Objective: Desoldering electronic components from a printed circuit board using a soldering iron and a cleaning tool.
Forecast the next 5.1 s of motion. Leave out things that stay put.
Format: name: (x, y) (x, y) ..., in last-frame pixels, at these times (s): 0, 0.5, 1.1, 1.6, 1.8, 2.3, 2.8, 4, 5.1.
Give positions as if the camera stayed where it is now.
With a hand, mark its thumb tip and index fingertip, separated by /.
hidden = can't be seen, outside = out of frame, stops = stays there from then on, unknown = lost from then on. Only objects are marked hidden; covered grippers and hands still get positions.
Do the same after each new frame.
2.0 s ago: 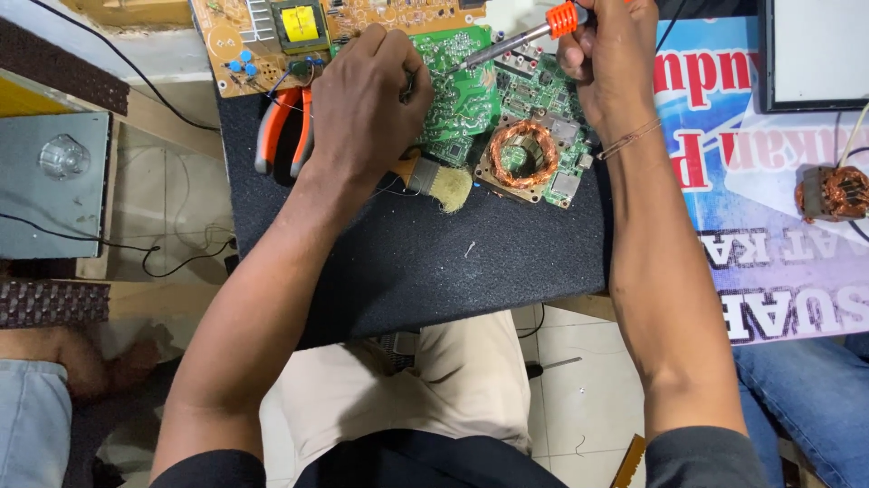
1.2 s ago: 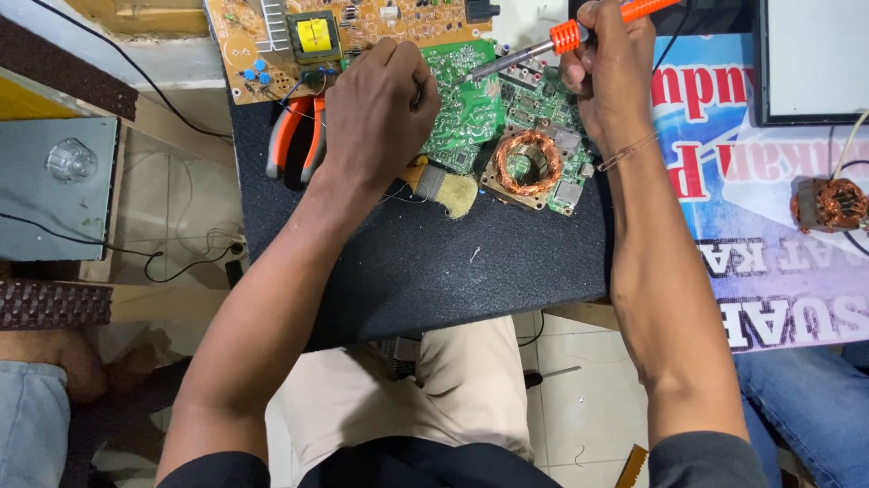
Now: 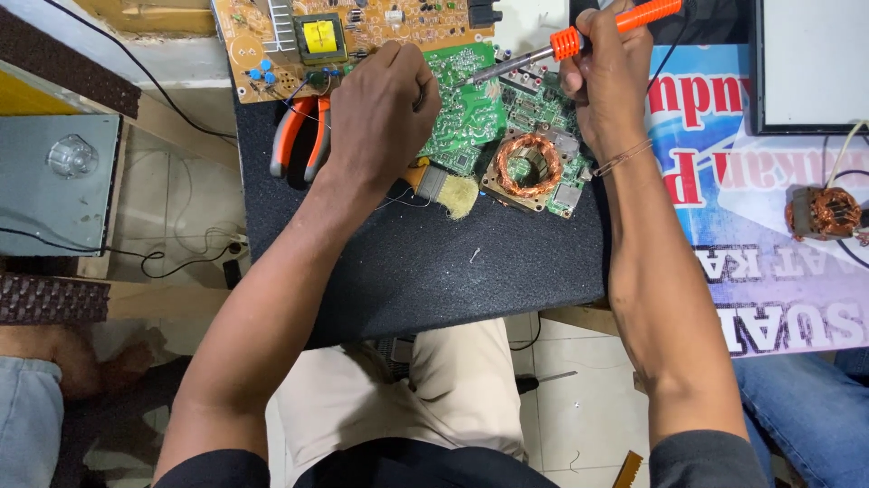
right hand: (588, 12)/(601, 45) outside/(581, 31) (575, 14)/(592, 40) stops

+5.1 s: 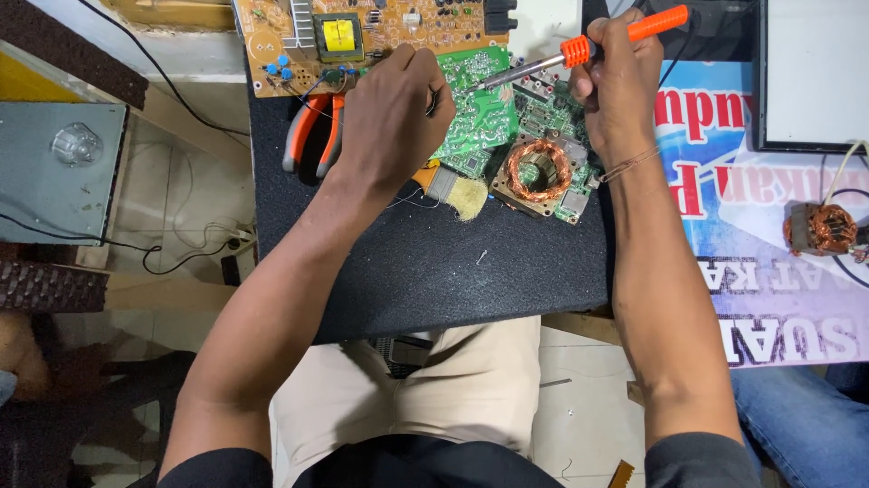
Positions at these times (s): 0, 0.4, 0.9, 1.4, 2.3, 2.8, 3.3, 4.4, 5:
right hand: (596, 22)/(607, 47) (595, 21)/(607, 45) (595, 23)/(607, 45) (594, 24)/(604, 45) (601, 21)/(602, 45) (602, 22)/(604, 46) (603, 17)/(603, 45) (606, 13)/(601, 45) (611, 12)/(599, 43)

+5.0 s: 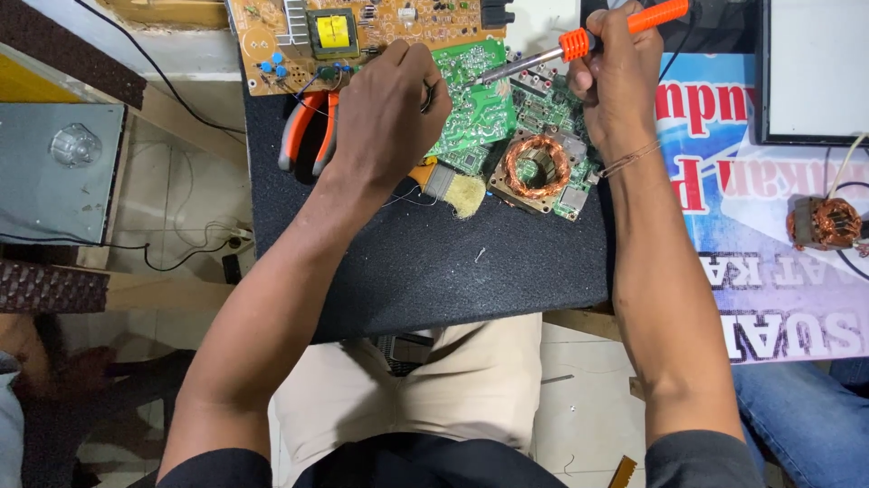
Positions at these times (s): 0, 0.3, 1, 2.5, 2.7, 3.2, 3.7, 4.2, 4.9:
right hand: (609, 4)/(597, 36) (602, 10)/(601, 40) (607, 6)/(599, 38) (606, 8)/(595, 38) (605, 9)/(597, 37) stops

